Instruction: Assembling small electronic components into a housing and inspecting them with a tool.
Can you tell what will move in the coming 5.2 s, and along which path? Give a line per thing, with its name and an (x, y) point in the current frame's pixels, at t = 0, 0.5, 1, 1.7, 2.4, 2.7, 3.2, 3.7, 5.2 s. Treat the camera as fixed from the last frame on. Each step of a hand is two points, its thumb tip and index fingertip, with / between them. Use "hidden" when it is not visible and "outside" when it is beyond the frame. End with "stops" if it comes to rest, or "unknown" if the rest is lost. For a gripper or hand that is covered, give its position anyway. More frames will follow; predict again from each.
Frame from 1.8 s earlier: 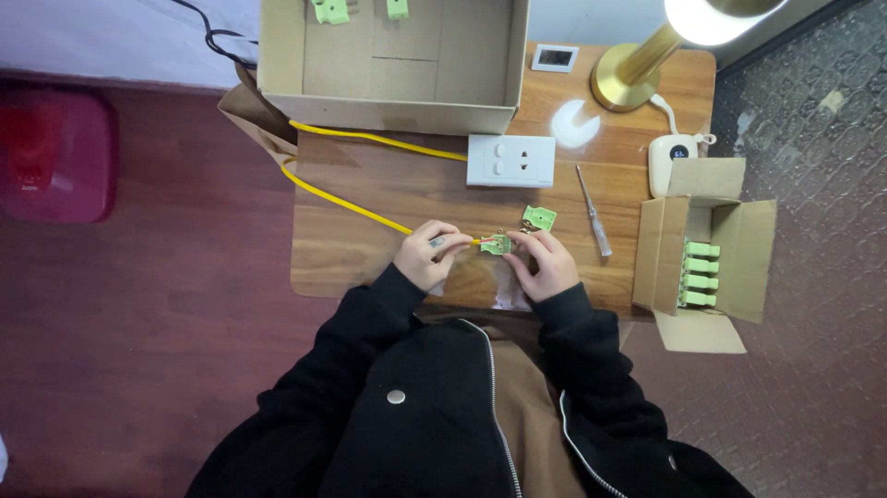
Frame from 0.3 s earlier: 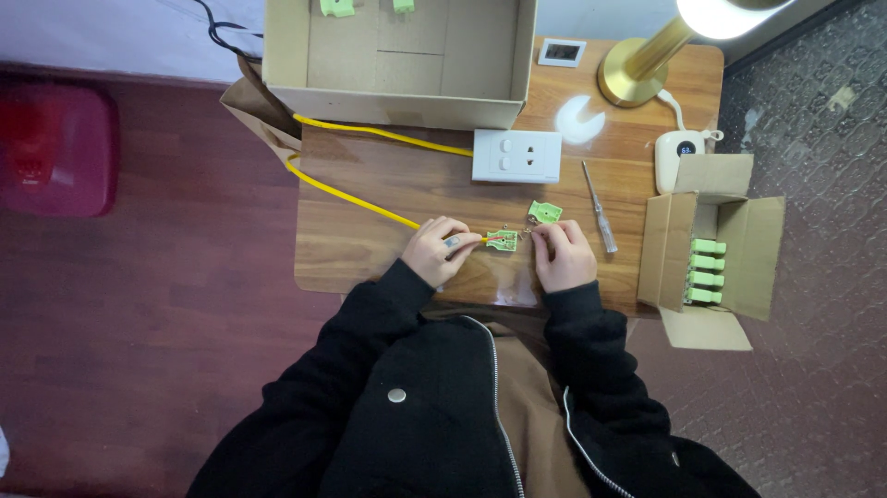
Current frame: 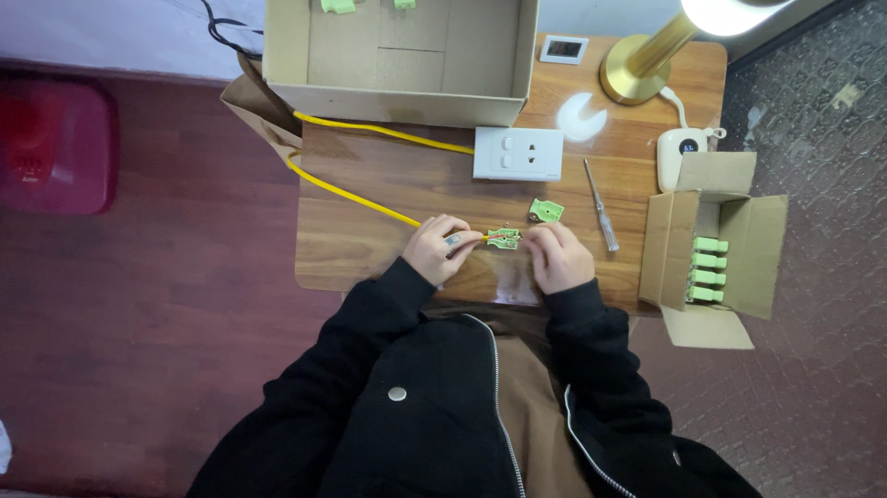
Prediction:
green plug cover: (546, 210) (546, 210) (546, 210) (546, 210) (546, 210) (546, 210) (546, 210) (544, 210) (530, 227)
right hand: (529, 238)/(527, 239) (528, 246)/(523, 251) (524, 247)/(519, 245) (539, 228)/(537, 226) (531, 235)/(519, 238) (534, 239)/(527, 245) (530, 235)/(523, 234) (544, 222)/(551, 206) (525, 241)/(533, 217)

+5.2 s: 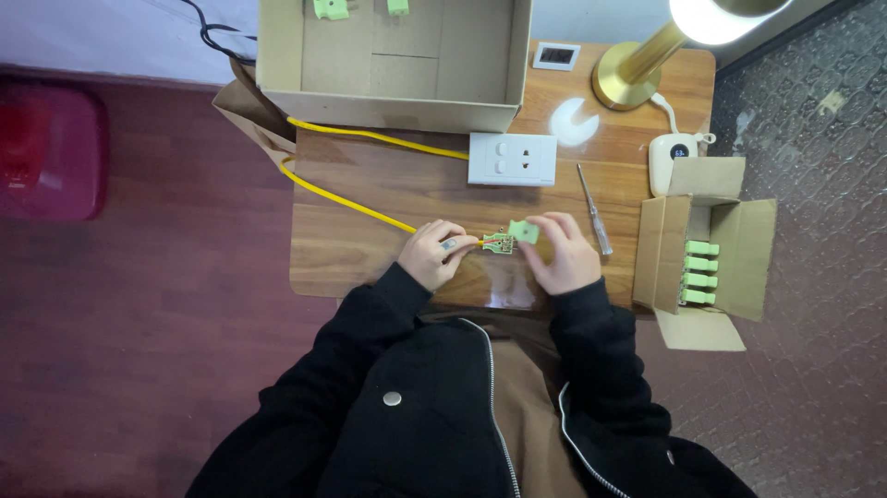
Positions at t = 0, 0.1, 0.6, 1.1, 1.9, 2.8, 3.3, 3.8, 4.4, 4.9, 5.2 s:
green plug cover: (524, 231) (510, 240) (499, 243) (495, 247) (506, 250) (502, 250) (503, 250) (505, 250) (504, 249) (509, 248) (496, 231)
left hand: (473, 245)/(472, 243) (472, 245)/(472, 244) (472, 245)/(472, 242) (491, 256)/(496, 237) (498, 255)/(497, 256) (500, 231)/(495, 230) (498, 237)/(492, 227) (498, 259)/(495, 243) (496, 252)/(489, 252) (497, 253)/(496, 251) (498, 247)/(494, 234)
right hand: (520, 245)/(527, 221) (512, 254)/(513, 230) (500, 256)/(501, 237) (500, 255)/(505, 251) (504, 259)/(508, 244) (500, 259)/(503, 241) (502, 259)/(505, 240) (502, 261)/(506, 242) (501, 261)/(503, 239) (502, 262)/(505, 239) (516, 239)/(528, 233)

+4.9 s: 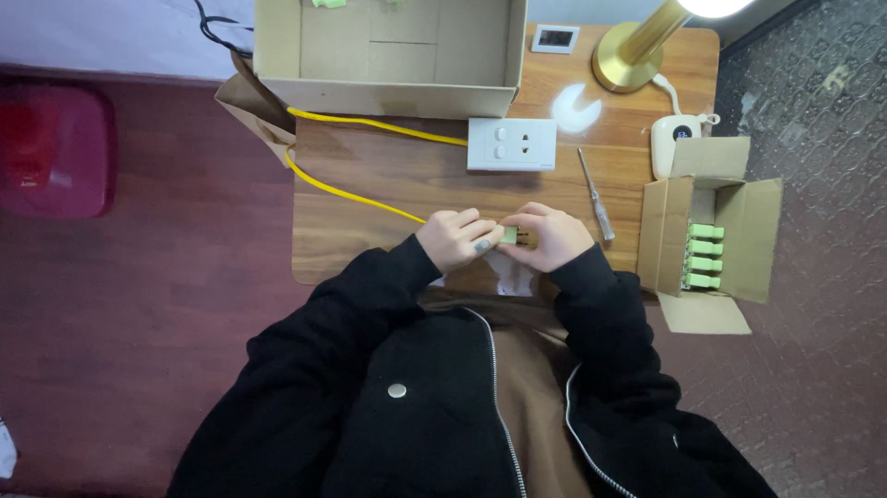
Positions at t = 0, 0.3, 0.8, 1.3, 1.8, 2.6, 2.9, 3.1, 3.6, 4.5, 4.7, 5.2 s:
green plug body with prongs: (509, 235) (496, 217) (498, 208) (495, 207) (495, 209) (493, 204) stops
green plug cover: (509, 234) (495, 216) (497, 208) (493, 207) (495, 209) (493, 204) stops
yellow plug cable: (360, 198) (355, 200) (351, 213) stops
clear-handled screwdriver: (595, 195) (595, 195) (595, 195) (595, 195) (595, 195) (596, 200) (595, 202) (561, 213) (532, 228) (529, 224) stops
left hand: (496, 238)/(495, 237) (497, 232)/(493, 219) (496, 218)/(493, 212) (493, 220)/(494, 214) (495, 221)/(495, 213) (492, 212)/(496, 207) (491, 211)/(494, 205) (492, 210)/(489, 204) stops
right hand: (502, 248)/(505, 225) (516, 225)/(528, 219) (517, 226)/(523, 226) (499, 211)/(502, 213) (505, 210)/(508, 206) (595, 218)/(608, 220) (596, 213)/(604, 215) (571, 228)/(578, 219) (546, 244)/(543, 235) (540, 233)/(537, 219) stops

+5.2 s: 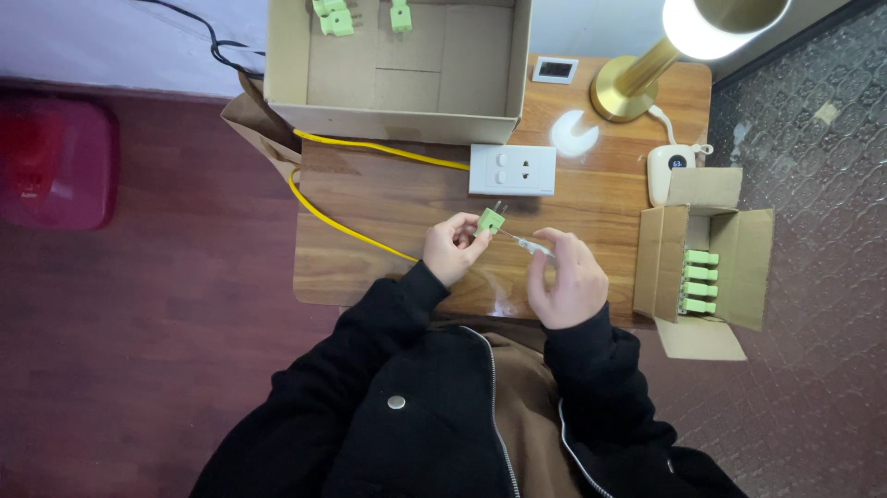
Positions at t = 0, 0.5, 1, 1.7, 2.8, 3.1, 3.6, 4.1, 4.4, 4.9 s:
right hand: (540, 253)/(536, 236) (532, 259)/(536, 252) (531, 247)/(547, 267) (534, 249)/(543, 266) (524, 259)/(533, 255) (537, 255)/(538, 254) (531, 250)/(548, 272) (536, 259)/(541, 255) stops

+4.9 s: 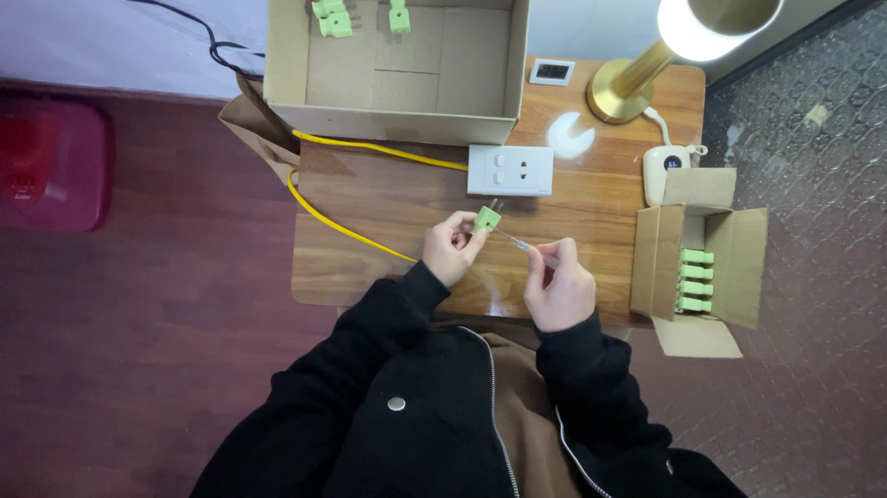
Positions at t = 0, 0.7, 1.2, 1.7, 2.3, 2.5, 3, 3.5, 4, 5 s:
green plug body with prongs: (486, 219) (487, 221) (489, 221) (500, 223) (535, 176) (533, 169) stops
green plug cover: (486, 220) (487, 223) (489, 222) (500, 223) (535, 177) (533, 170) stops
yellow plug cable: (351, 234) (350, 234) (351, 233) (358, 233) (409, 189) (407, 180) (408, 175) stops
clear-handled screwdriver: (523, 245) (611, 227) (588, 221) (582, 217) stops
left hand: (482, 232)/(482, 221) (485, 233)/(483, 221) (486, 233)/(483, 220) (484, 244)/(490, 224) (481, 232)/(497, 217) (477, 223)/(490, 207) (487, 191)/(485, 160) (499, 192)/(499, 159) (499, 193)/(495, 159) (505, 199)/(492, 181)
right hand: (532, 251)/(541, 257) (614, 238)/(619, 235) (589, 246)/(602, 229) (490, 243)/(481, 235) (531, 184)/(528, 167) (533, 173)/(528, 159) (524, 166)/(526, 157) (516, 167)/(524, 148) stops

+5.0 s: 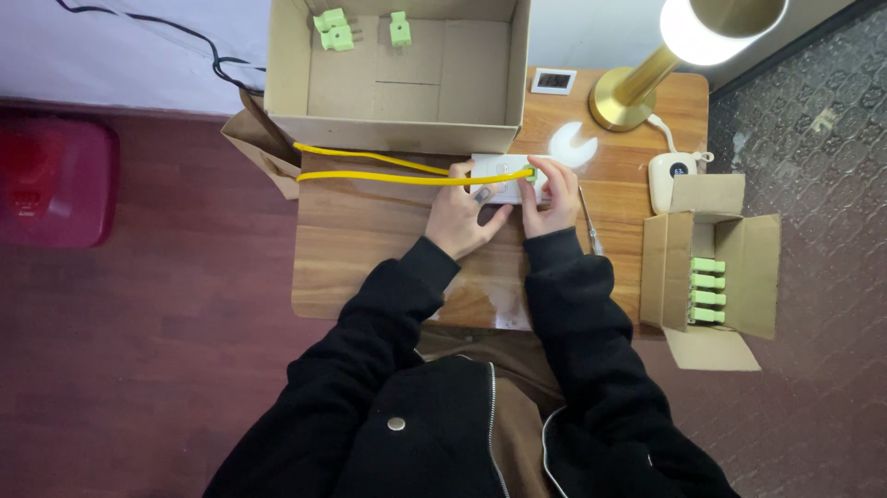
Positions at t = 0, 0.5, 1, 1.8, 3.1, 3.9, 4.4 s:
left hand: (510, 208)/(497, 190) (504, 205)/(489, 175) (504, 202)/(492, 173) stops

